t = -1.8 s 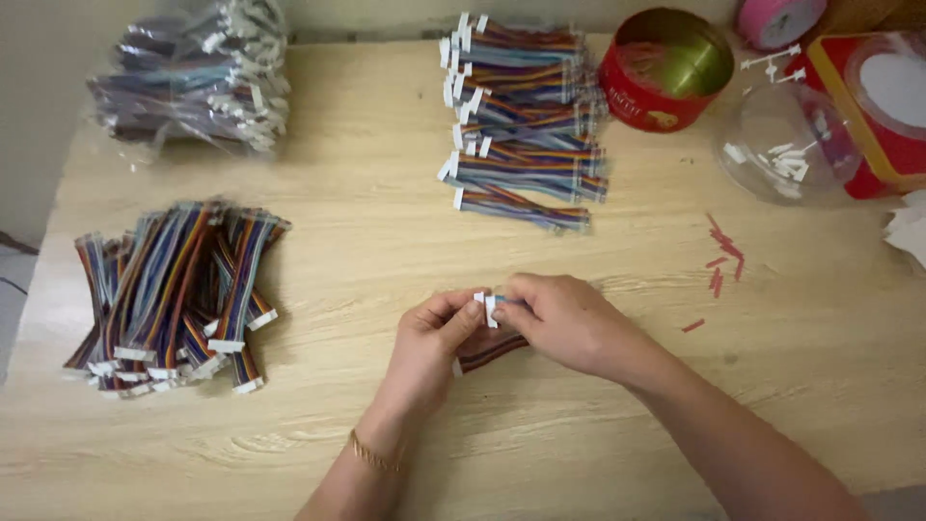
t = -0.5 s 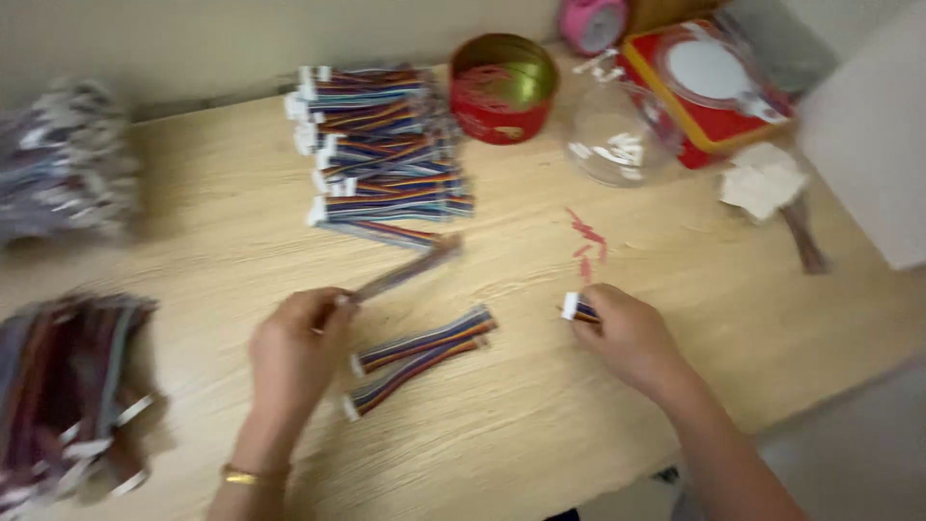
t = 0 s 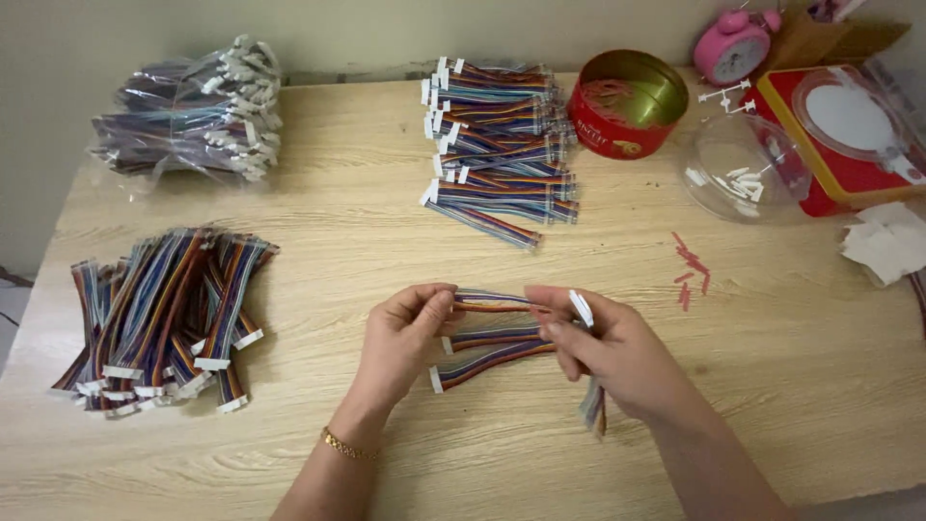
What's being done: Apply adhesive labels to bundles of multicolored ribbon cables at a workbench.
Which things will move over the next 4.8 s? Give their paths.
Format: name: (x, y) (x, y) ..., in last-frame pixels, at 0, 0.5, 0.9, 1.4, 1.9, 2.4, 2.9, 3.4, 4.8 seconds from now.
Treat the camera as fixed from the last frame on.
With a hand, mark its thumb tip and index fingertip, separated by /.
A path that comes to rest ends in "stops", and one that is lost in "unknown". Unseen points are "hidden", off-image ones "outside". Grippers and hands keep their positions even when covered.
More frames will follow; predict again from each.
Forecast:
multicolored ribbon cable with white connector: (590, 362) (511, 322) (507, 327) (625, 335) (612, 356) (500, 333) (522, 343) (507, 340) (516, 333)
multicolored ribbon cable with white connector: (506, 302) (503, 282) (509, 293) (514, 288) (515, 278) (529, 294) (556, 303) (539, 310) (529, 300)
small red adhesive strip: (540, 308) (454, 293) hidden hidden hidden hidden hidden hidden (455, 309)
left hand: (451, 299)/(458, 291) (440, 299)/(448, 287) (450, 312)/(450, 289) (432, 299)/(437, 284) (437, 296)/(440, 286) (444, 311)/(436, 283) (456, 314)/(461, 299) (450, 316)/(438, 293) (448, 314)/(429, 293)
right hand: (548, 327)/(528, 296) (488, 333)/(455, 283) (483, 336)/(447, 295) (594, 281)/(591, 295) (550, 330)/(577, 282) (485, 345)/(444, 292) (487, 347)/(457, 300) (492, 349)/(446, 305) (485, 351)/(456, 300)

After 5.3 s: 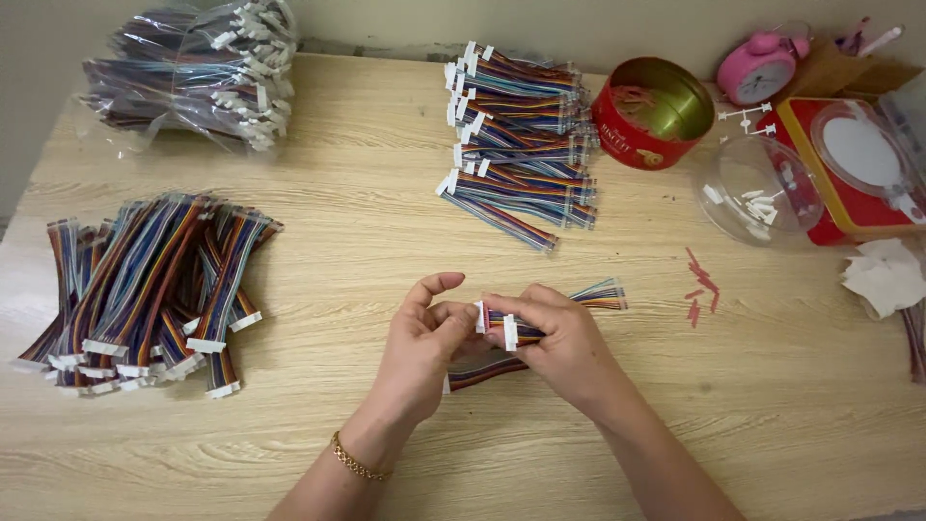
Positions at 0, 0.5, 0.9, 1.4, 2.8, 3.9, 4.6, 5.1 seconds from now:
multicolored ribbon cable with white connector: (550, 333) (545, 349) (544, 355) (537, 345) (551, 341) (550, 333) (577, 328) (563, 306)
left hand: (468, 309)/(459, 280) (472, 320)/(461, 282) (472, 326)/(458, 293) (472, 321)/(461, 297) (478, 316)/(470, 299) (475, 312)/(489, 315) (469, 308)/(483, 304) (467, 307)/(484, 304)
right hand: (498, 346)/(483, 300) (508, 357)/(479, 308) (516, 358)/(480, 313) (497, 355)/(475, 309) (498, 350)/(492, 306) (510, 346)/(490, 303) (514, 320)/(527, 325) (495, 333)/(522, 323)

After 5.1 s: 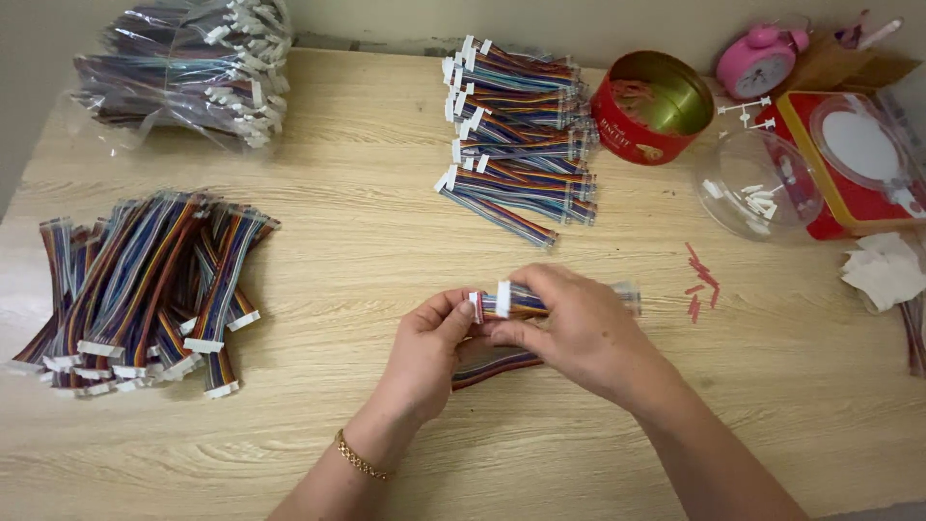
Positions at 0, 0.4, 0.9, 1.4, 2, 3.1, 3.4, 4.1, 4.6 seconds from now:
multicolored ribbon cable with white connector: (564, 300) (557, 314) (554, 317) (555, 314) (558, 312) (734, 321) (724, 317) (739, 346) (693, 345)
multicolored ribbon cable with white connector: (547, 304) (550, 297) (544, 294) (543, 294) (522, 288) (492, 309) stops
multicolored ribbon cable with white connector: hidden hidden hidden hidden hidden (507, 172) (515, 223) (495, 278) (483, 275)
small red adhesive strip: hidden hidden hidden hidden hidden hidden hidden (678, 294) (653, 304)
left hand: (467, 302)/(484, 299) (468, 300)/(489, 301) (466, 300)/(481, 302) (461, 296)/(478, 293) (477, 307)/(489, 303) (460, 155)/(447, 145) (466, 217)/(461, 207) (435, 279)/(433, 258) (421, 281)/(422, 270)
right hand: (496, 327)/(523, 318) (510, 330)/(485, 288) (508, 325)/(476, 295) (506, 341)/(520, 287) (495, 309)/(509, 312) (702, 308)/(712, 307) (684, 304)/(703, 301) (692, 316)/(702, 300) (664, 309)/(654, 286)

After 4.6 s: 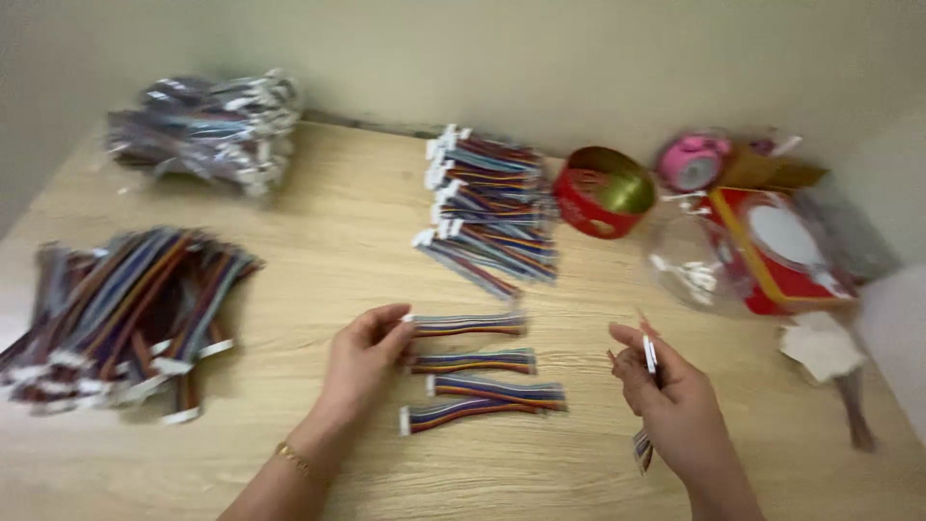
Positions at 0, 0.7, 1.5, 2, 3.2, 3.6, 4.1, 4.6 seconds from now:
multicolored ribbon cable with white connector: (648, 398) (496, 362) (495, 346) (508, 363) (513, 367) (497, 372) (504, 365) (508, 365)
multicolored ribbon cable with white connector: (464, 324) (480, 318) (499, 330) (506, 330) (515, 333) (495, 340) (495, 339) (503, 344)
small red adhesive strip: (613, 359) (440, 339) hidden hidden hidden hidden hidden (453, 352)
left hand: (408, 324)/(410, 315) (413, 325)/(422, 317) (431, 333)/(444, 327) (440, 341)/(445, 331) (441, 346)/(449, 337) (439, 348)/(437, 340) (447, 345)/(453, 340) (441, 341)/(456, 345)
right hand: (623, 363)/(615, 344) (456, 345)/(452, 328) (455, 349)/(453, 317) (463, 361)/(445, 325) (465, 381)/(451, 331) (462, 377)/(444, 334) (459, 377)/(450, 330) (472, 372)/(458, 333)

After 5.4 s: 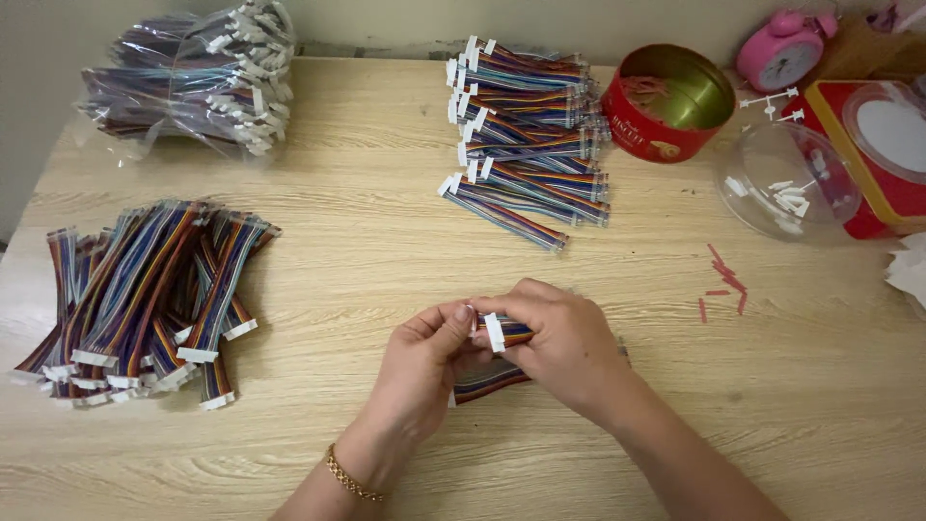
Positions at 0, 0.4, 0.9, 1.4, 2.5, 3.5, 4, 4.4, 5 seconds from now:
multicolored ribbon cable with white connector: (538, 330) (540, 332) (543, 335) (541, 333) (547, 334) (580, 327) (576, 331) (578, 332) (567, 336)
small red adhesive strip: (475, 321) (475, 320) (481, 323) hidden (486, 328) (491, 332) stops
left hand: (459, 307)/(478, 314) (457, 307)/(479, 310) (467, 309)/(485, 311) (475, 315)/(484, 309) (471, 317)/(492, 320) (485, 332)/(498, 322) stops
right hand: (491, 344)/(471, 303) (486, 349)/(475, 302) (511, 348)/(482, 302) (508, 350)/(477, 304) (502, 364)/(494, 305) (504, 329)/(531, 337) (505, 328)/(520, 338) stops

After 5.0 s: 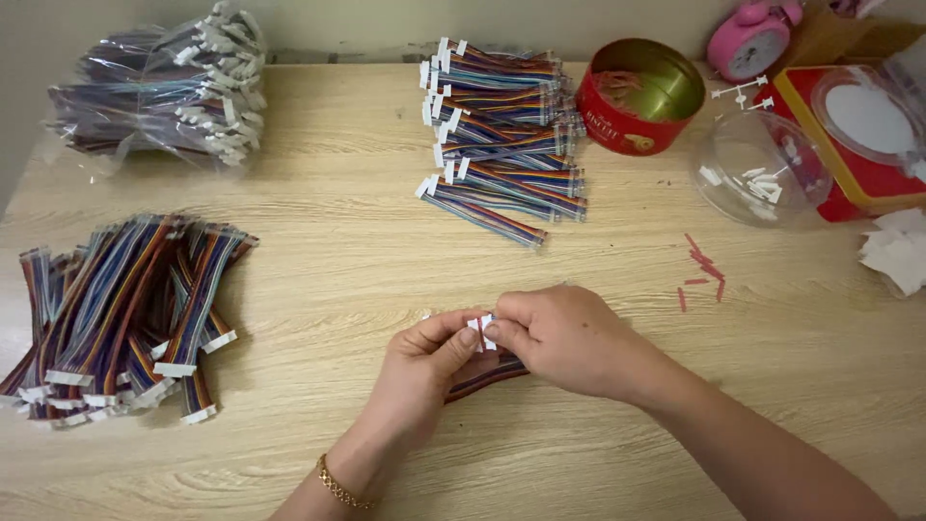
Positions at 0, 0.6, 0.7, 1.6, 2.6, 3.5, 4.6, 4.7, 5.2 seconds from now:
multicolored ribbon cable with white connector: (550, 333) (556, 330) (552, 333) (548, 337) (546, 334) (534, 322) (543, 319) (538, 317) (561, 320)
left hand: (472, 333)/(487, 321) (472, 333)/(488, 325) (471, 332)/(489, 324) (472, 338)/(489, 331) (468, 329)/(485, 326) (454, 320)/(477, 320) (453, 320)/(468, 317) (454, 320)/(470, 316) (468, 332)/(483, 328)
right hand: (489, 330)/(508, 338) (489, 332)/(511, 339) (492, 332)/(513, 341) (491, 338)/(515, 342) (489, 333)/(514, 339) (480, 354)/(464, 308) (493, 370)/(487, 294) (496, 358)/(502, 301) (490, 334)/(510, 333)

